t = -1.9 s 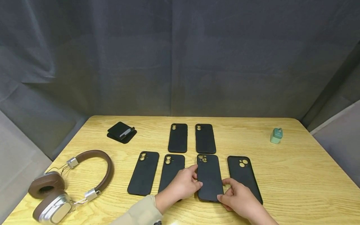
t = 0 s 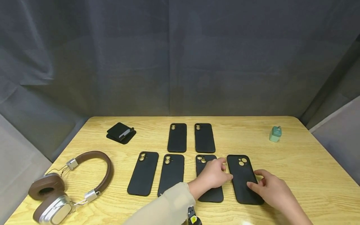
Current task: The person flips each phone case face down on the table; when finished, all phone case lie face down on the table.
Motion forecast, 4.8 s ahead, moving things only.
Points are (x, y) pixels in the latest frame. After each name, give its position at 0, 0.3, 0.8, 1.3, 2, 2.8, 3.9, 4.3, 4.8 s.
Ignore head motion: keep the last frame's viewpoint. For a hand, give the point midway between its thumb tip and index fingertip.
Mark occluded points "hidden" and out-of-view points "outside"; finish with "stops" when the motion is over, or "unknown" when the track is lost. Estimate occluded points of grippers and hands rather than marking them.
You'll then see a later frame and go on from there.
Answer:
black phone case: (245, 179) (246, 179) (246, 179) (245, 175) (237, 173) (237, 174) (240, 168) (241, 166) (241, 163)
left hand: (233, 166) (235, 166) (236, 164) (238, 161) (239, 156) (241, 158) (238, 157) (237, 161) (232, 159)
right hand: (254, 175) (256, 175) (259, 176) (258, 174) (244, 177) (246, 173) (246, 178) (247, 175) (257, 176)

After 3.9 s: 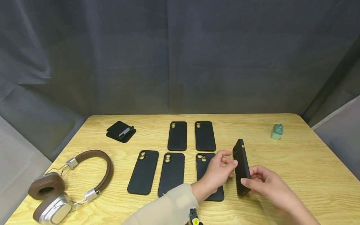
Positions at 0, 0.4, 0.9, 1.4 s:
left hand: (239, 156) (238, 160) (233, 157) (236, 166)
right hand: (247, 177) (248, 174) (258, 175) (259, 179)

